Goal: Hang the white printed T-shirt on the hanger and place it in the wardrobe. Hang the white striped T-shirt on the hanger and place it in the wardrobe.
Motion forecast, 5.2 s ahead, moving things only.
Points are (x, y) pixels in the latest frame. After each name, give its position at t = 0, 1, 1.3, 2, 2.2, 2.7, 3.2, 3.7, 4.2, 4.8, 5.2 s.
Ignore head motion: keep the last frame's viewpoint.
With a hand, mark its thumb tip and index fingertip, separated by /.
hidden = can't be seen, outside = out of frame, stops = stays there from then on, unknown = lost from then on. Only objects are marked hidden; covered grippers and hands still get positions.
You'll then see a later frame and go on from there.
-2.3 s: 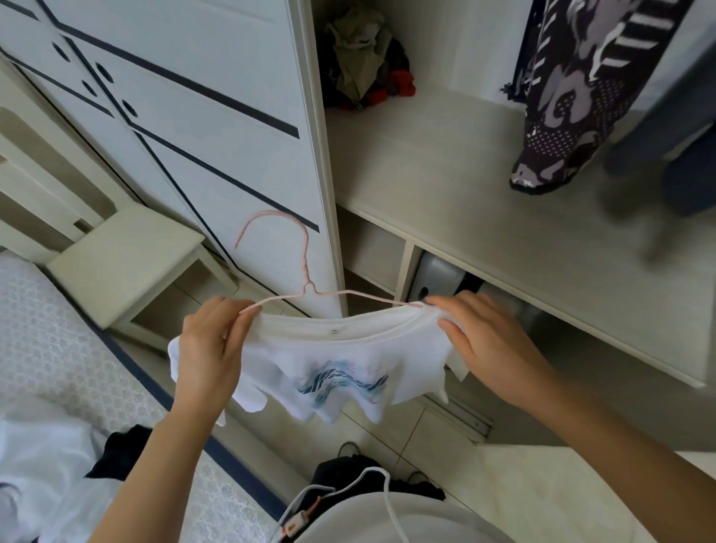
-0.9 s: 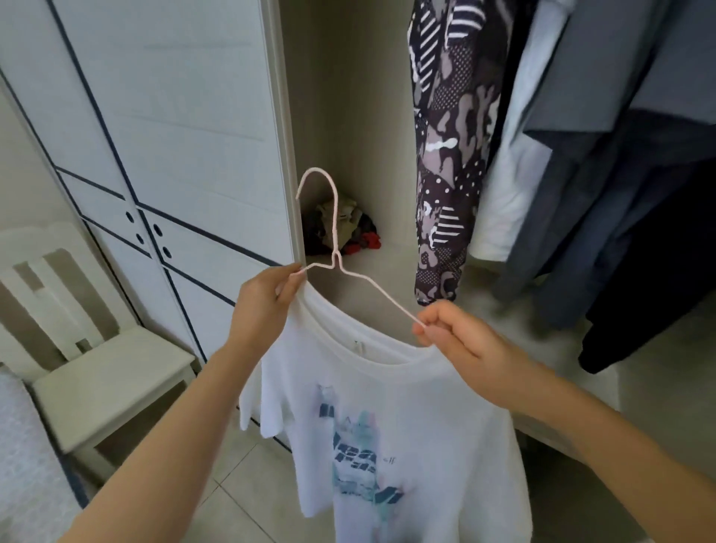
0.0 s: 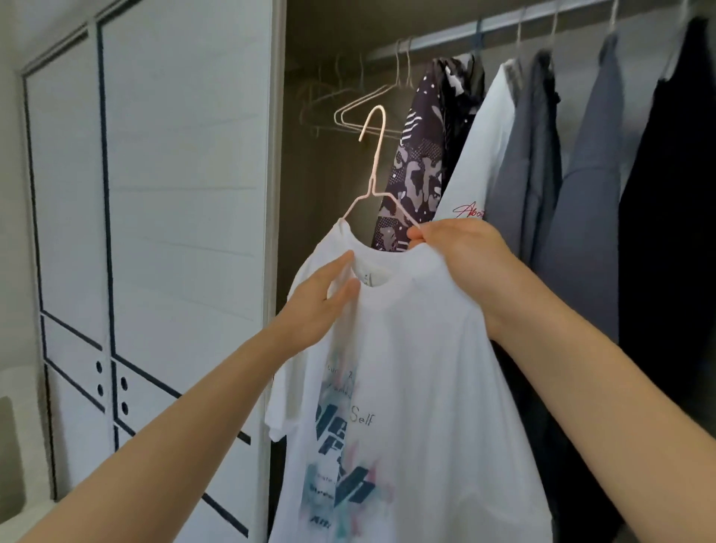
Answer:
white T-shirt with blue print: (397, 403) (331, 265) (363, 244) (402, 221) (404, 224) (385, 251) (366, 259) (385, 195) (385, 195) hidden hidden
pink wire hanger: (373, 188) (339, 93) (368, 68) (420, 53) (420, 63) (402, 87) (389, 86) hidden hidden hidden hidden
left hand: (359, 276)/(353, 250) (342, 202)/(341, 171) (361, 172)/(365, 168) (401, 166)/(397, 173) (403, 174)/(397, 181) (383, 198)/(387, 188) (355, 244)/(349, 250) (323, 272)/(324, 263) (156, 463)/(145, 449) outside outside
right hand: (414, 230)/(404, 235) (350, 104)/(350, 108) (370, 85)/(377, 80) (421, 76)/(418, 73) (422, 86)/(420, 82) (398, 122)/(409, 91) (366, 183)/(376, 169) (335, 246)/(342, 235) (233, 379)/(229, 357) outside outside

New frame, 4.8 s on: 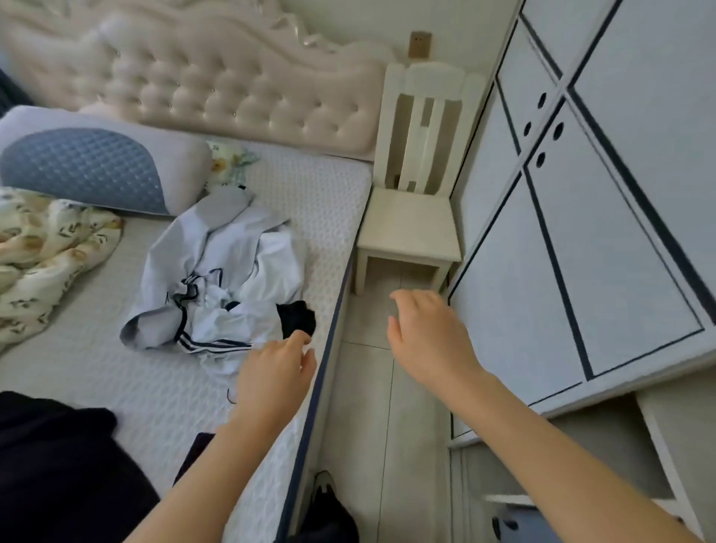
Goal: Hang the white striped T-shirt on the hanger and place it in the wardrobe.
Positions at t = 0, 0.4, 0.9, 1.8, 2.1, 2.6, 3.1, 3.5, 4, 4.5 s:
white T-shirt with black stripes and red letters: (224, 325) (224, 325) (224, 325) (231, 319) (229, 309) (228, 248) (253, 248) (260, 243) (285, 223) (392, 255)
left hand: (309, 345)/(307, 339) (248, 343)/(245, 349) (244, 313)/(243, 319) (207, 327)/(195, 355) (203, 329)/(202, 335) (244, 270)/(249, 260) (295, 280)/(299, 265) (247, 248)/(251, 244) (305, 221)/(324, 214) (404, 263)/(381, 272)
right hand: (394, 310)/(392, 296) (318, 303)/(316, 297) (299, 268)/(298, 270) (261, 311)/(259, 306) (259, 300)/(262, 306) (271, 254)/(272, 259) (299, 257)/(285, 249) (295, 251)/(275, 240) (318, 234)/(305, 231) (447, 263)/(430, 249)

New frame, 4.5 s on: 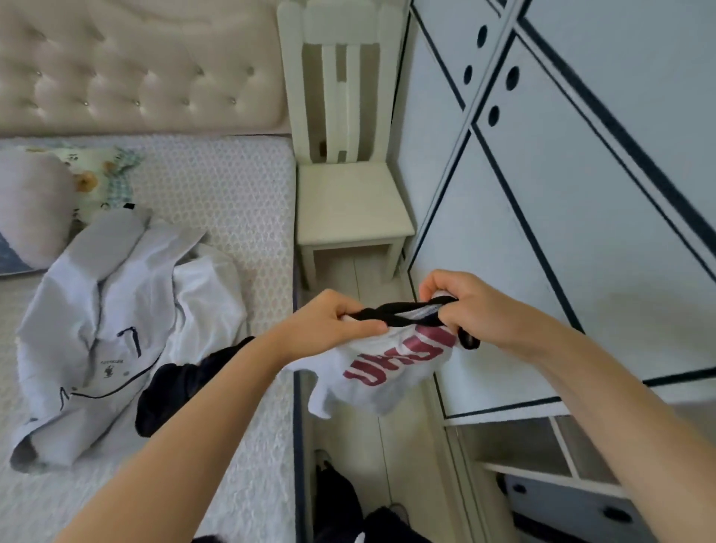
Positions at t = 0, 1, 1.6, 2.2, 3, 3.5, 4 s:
white T-shirt with black stripes and red letters: (380, 358) (568, 525) (572, 518) outside outside hidden hidden
left hand: (387, 327)/(357, 344) (488, 420)/(469, 425) (422, 378)/(421, 386) (512, 392)/(525, 391) outside unknown
right hand: (448, 319)/(423, 309) (608, 428)/(581, 421) (708, 476)/(674, 444) outside outside unknown

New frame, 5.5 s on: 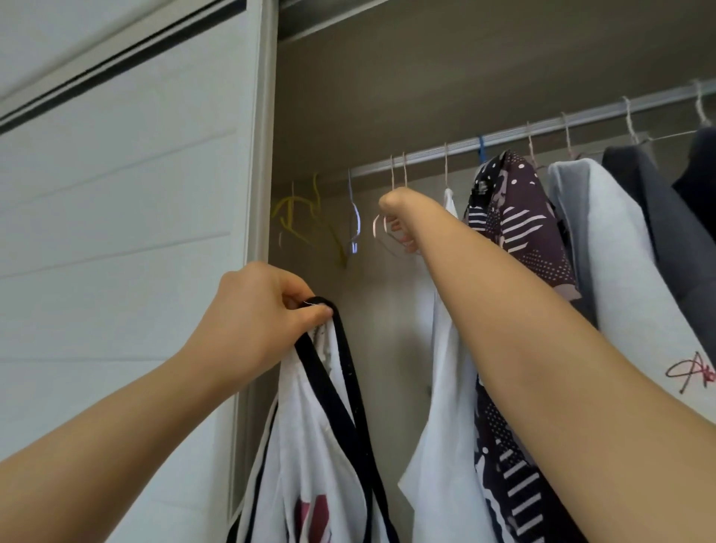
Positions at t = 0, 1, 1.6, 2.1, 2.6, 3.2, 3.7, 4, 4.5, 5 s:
white T-shirt with black stripes and red letters: (313, 470) outside hidden hidden hidden hidden hidden hidden hidden hidden
pink wire hanger: (405, 193) (425, 169) (649, 351) hidden hidden hidden hidden hidden hidden hidden
left hand: (327, 302)/(321, 315) (329, 327)/(324, 341) outside unknown
right hand: (387, 205)/(388, 207) (401, 211)/(419, 205) (519, 469)/(514, 472) unknown

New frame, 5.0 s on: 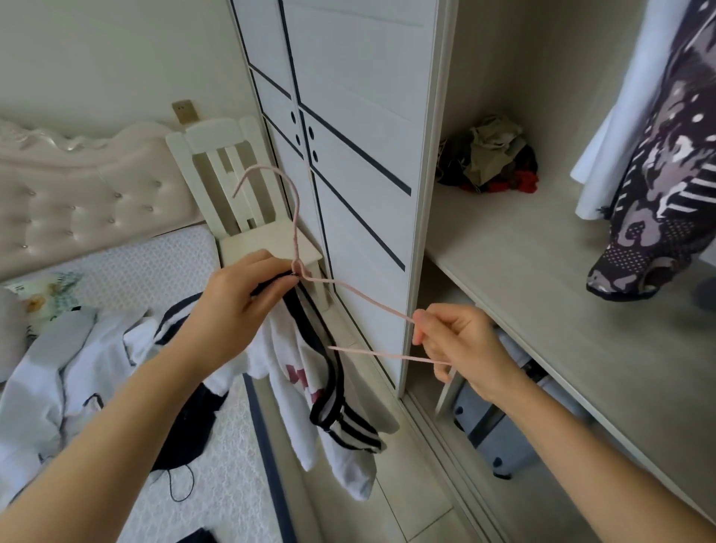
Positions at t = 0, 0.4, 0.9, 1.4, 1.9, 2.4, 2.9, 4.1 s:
white T-shirt with black stripes and red letters: (302, 381) (299, 419) (317, 440) (327, 464) (347, 452) (358, 450) (354, 463) (407, 434)
pink wire hanger: (298, 269) (321, 313) (322, 359) (287, 384) (322, 390) (385, 375) (377, 376) (410, 342)
left hand: (292, 277)/(306, 270) (312, 325)/(312, 309) (322, 368)/(319, 361) (286, 395)/(287, 384) (311, 411)/(307, 386) (290, 408)/(293, 396) (297, 404)/(290, 404) (297, 387)/(303, 360)
right hand: (413, 314)/(414, 341) (383, 362)/(365, 349) (360, 446)/(350, 425) (428, 427)/(425, 426) (404, 396)/(397, 408) (454, 395)/(458, 412) (453, 402)/(446, 388) (503, 375)/(495, 384)

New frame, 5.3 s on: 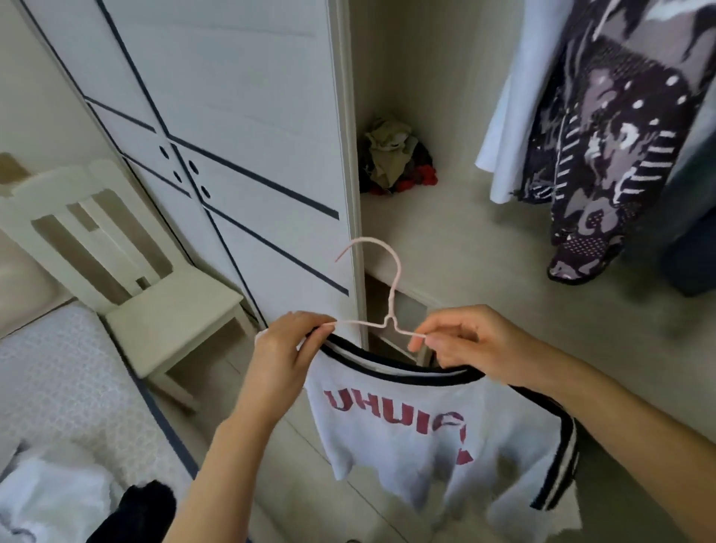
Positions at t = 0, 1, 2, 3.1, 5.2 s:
white T-shirt with black stripes and red letters: (414, 431) (456, 286) (447, 35) outside outside
pink wire hanger: (390, 321) (459, 22) outside hidden hidden
left hand: (327, 325)/(337, 323) (447, 132)/(442, 61) outside outside outside
right hand: (422, 338)/(408, 349) (474, 67)/(458, 88) outside outside unknown

